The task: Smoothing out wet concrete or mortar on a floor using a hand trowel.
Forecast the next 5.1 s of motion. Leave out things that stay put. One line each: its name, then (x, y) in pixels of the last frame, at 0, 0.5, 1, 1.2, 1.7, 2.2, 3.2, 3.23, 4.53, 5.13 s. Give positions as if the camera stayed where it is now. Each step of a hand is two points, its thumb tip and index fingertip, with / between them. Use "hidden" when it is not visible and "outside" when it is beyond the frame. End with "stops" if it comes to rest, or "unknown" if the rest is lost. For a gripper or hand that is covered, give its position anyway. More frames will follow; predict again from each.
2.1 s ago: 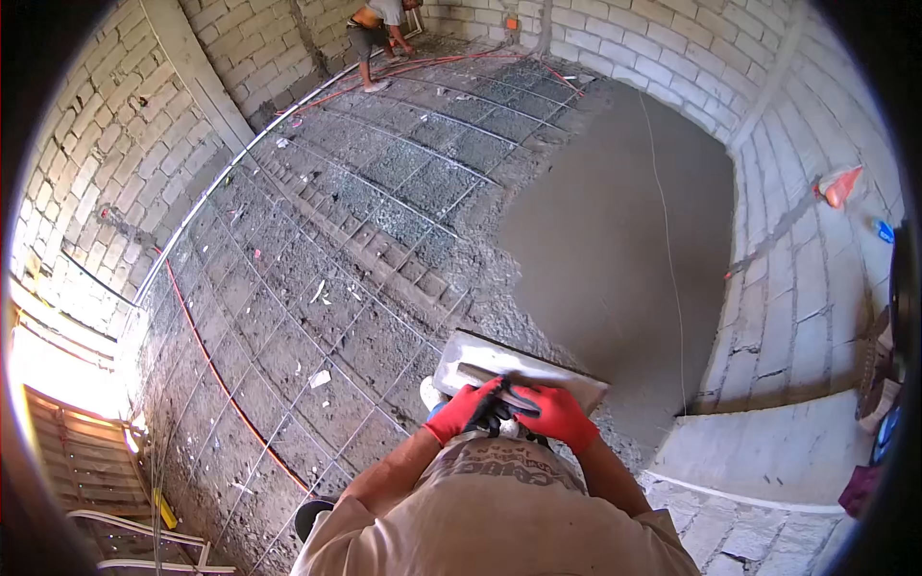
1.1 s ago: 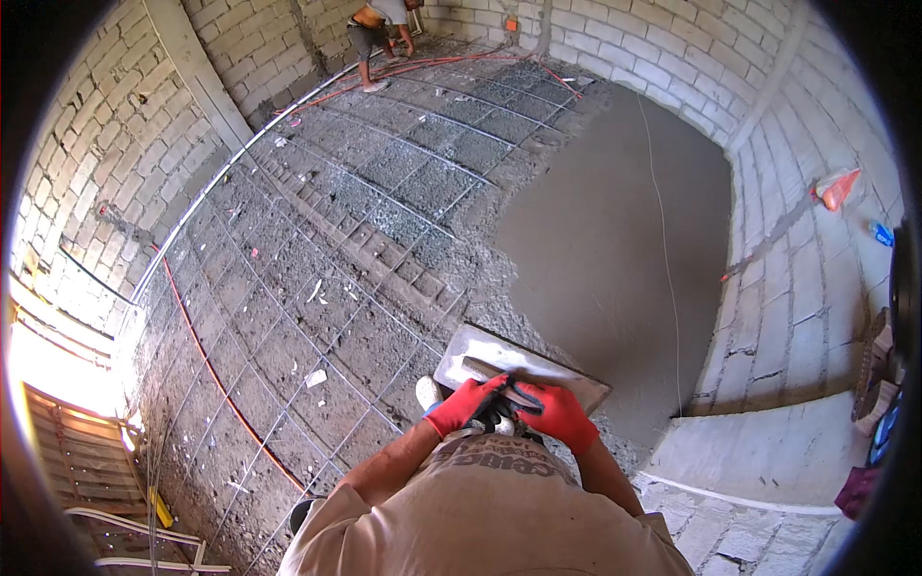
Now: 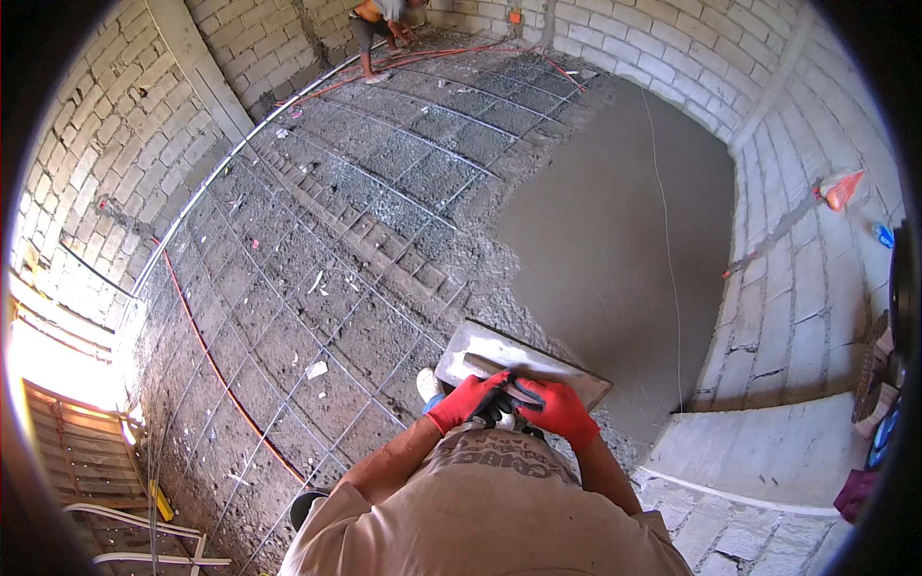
rectangular hand float trowel: (521, 366) (520, 367) (523, 369) (524, 364) (542, 355) (504, 287) (444, 157) (443, 153) (476, 51) (483, 34)
left hand: (504, 383)/(506, 386) (498, 381)/(507, 374) (507, 392)/(512, 380) (504, 393)/(510, 381) (414, 385)/(410, 378) (360, 335)/(362, 329) (320, 194)/(323, 194) (319, 185)/(322, 186) (419, 56)/(419, 55) (440, 38)/(440, 39)
right hand: (519, 407)/(519, 382) (517, 409)/(517, 380) (522, 411)/(520, 381) (523, 402)/(525, 371) (542, 373)/(547, 346) (503, 288)/(514, 266) (446, 153)/(453, 154) (446, 149)/(453, 148) (475, 52)/(480, 50) (484, 34)/(485, 34)

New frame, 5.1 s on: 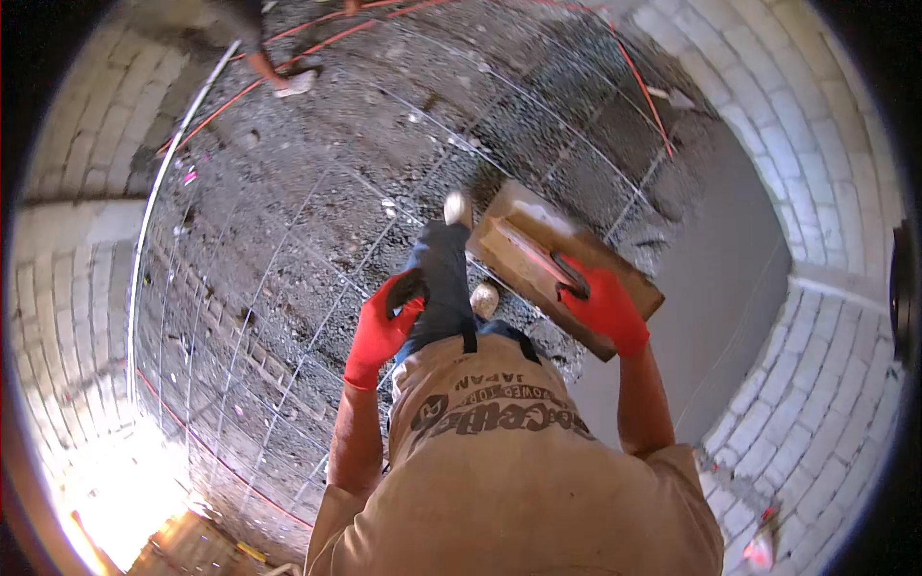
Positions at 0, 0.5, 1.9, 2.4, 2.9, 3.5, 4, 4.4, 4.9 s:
rectangular hand float trowel: (560, 269) (610, 154) (659, 184) (659, 178) (669, 172) (672, 175) (671, 175) stops
left hand: (419, 299)/(417, 272) (468, 113)/(470, 96) (560, 95)/(551, 79) (557, 91)/(552, 75) (567, 96)/(561, 82) (579, 102)/(570, 86) stops
right hand: (565, 292)/(564, 253) (611, 177)/(611, 148) (662, 197)/(668, 183) (663, 193)/(669, 168) (674, 185)/(679, 166) (676, 187)/(681, 170) (676, 188)/(683, 171) (674, 196)/(681, 180) (673, 195)/(678, 180)

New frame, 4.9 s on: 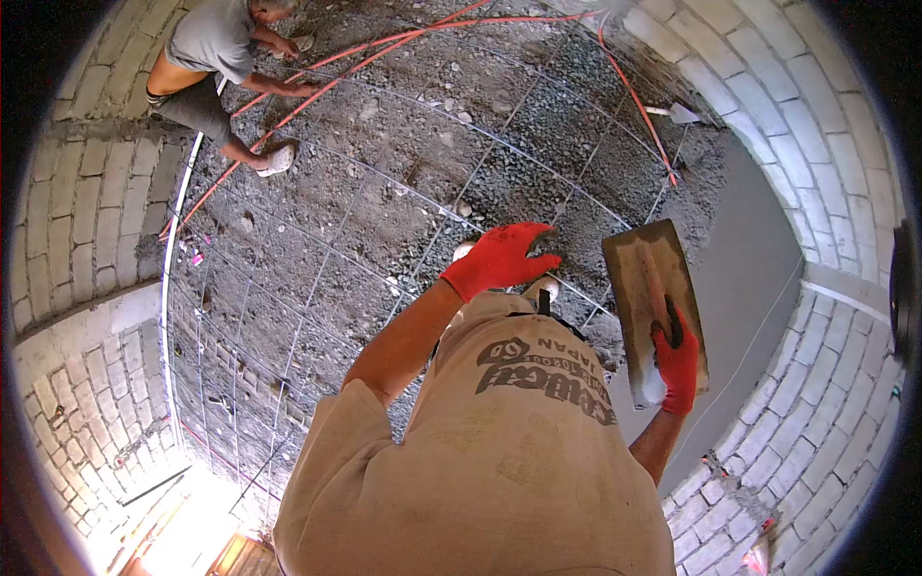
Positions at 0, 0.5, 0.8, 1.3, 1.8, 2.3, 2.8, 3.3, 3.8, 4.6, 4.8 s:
rectangular hand float trowel: (654, 311) (654, 308) (652, 306) (652, 307) (653, 311) (652, 309) (653, 307) (649, 313) (650, 313) (652, 292) (654, 291)
right hand: (656, 332)/(668, 306) (657, 329)/(669, 300) (653, 324)/(665, 296) (653, 327)/(666, 298) (652, 329)/(665, 302) (653, 327)/(666, 298) (653, 328)/(667, 300) (646, 330)/(659, 303) (647, 331)/(661, 301) (651, 311)/(665, 282) (654, 309)/(668, 279)

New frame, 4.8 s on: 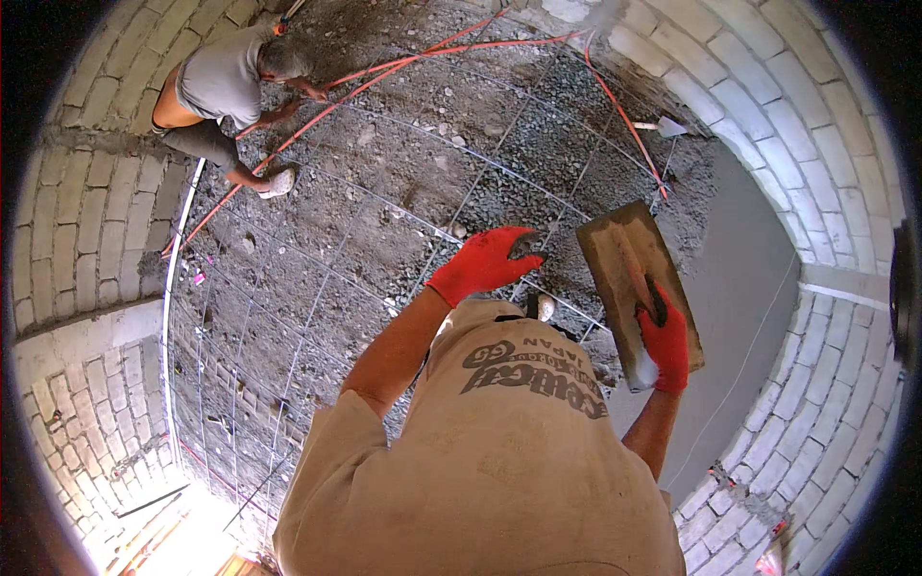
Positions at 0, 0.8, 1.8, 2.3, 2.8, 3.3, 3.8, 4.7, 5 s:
left hand: (539, 264)/(532, 231) (547, 269)/(539, 238) (552, 267)/(544, 234) (548, 264)/(538, 236) (542, 268)/(539, 238) (545, 271)/(546, 243) (538, 265)/(538, 237) (548, 276)/(544, 244) (559, 283)/(547, 248)
right hand: (640, 311)/(652, 280) (646, 319)/(659, 288) (644, 318)/(657, 290) (641, 316)/(652, 285) (635, 325)/(645, 295) (625, 325)/(639, 296) (622, 319)/(637, 289) (638, 317)/(650, 288) (647, 314)/(653, 284)

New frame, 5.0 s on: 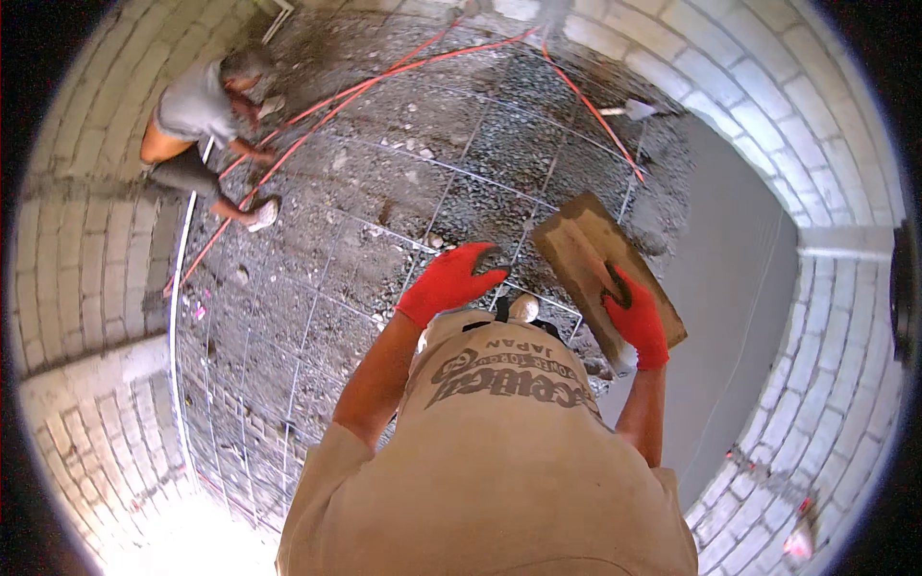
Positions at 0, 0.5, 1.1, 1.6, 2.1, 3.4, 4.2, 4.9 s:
rectangular hand float trowel: (609, 279) (597, 265) (593, 265) (596, 269) (592, 267) stops
left hand: (502, 278)/(490, 244) (489, 278)/(474, 248) (482, 273)/(468, 242) stops
right hand: (607, 299)/(612, 266) (598, 281)/(600, 248) (597, 279)/(596, 244) (601, 287)/(602, 250) (596, 284)/(597, 247) stops

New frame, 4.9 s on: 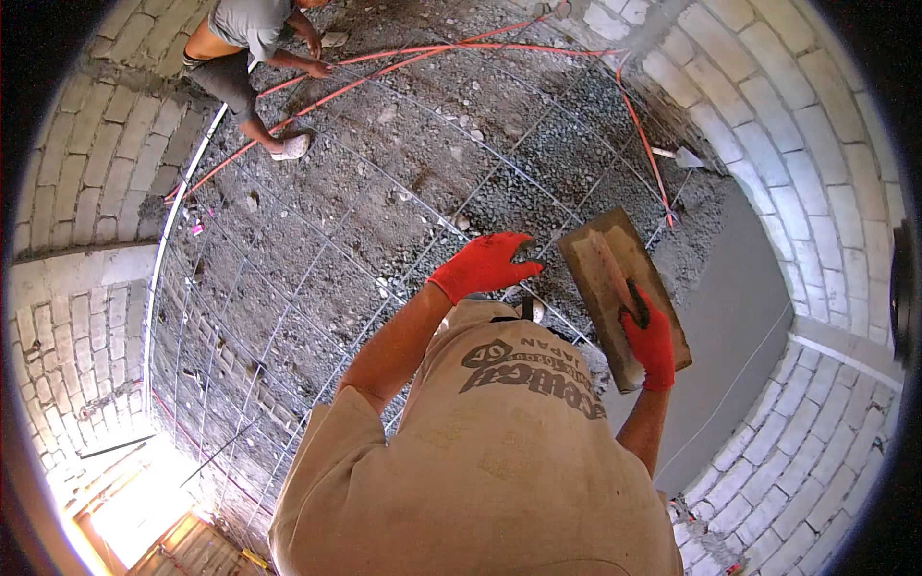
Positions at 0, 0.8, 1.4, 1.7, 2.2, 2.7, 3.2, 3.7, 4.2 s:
rectangular hand float trowel: (625, 298) (625, 298) (624, 298) (623, 299) (624, 302) (623, 303) (622, 300) (612, 298) (568, 242)
right hand: (623, 314)/(635, 284) (624, 314)/(635, 283) (623, 314)/(635, 283) (622, 315)/(633, 285) (625, 318)/(633, 287) (625, 318)/(633, 288) (620, 318)/(633, 288) (606, 319)/(616, 287) (550, 290)/(553, 249)

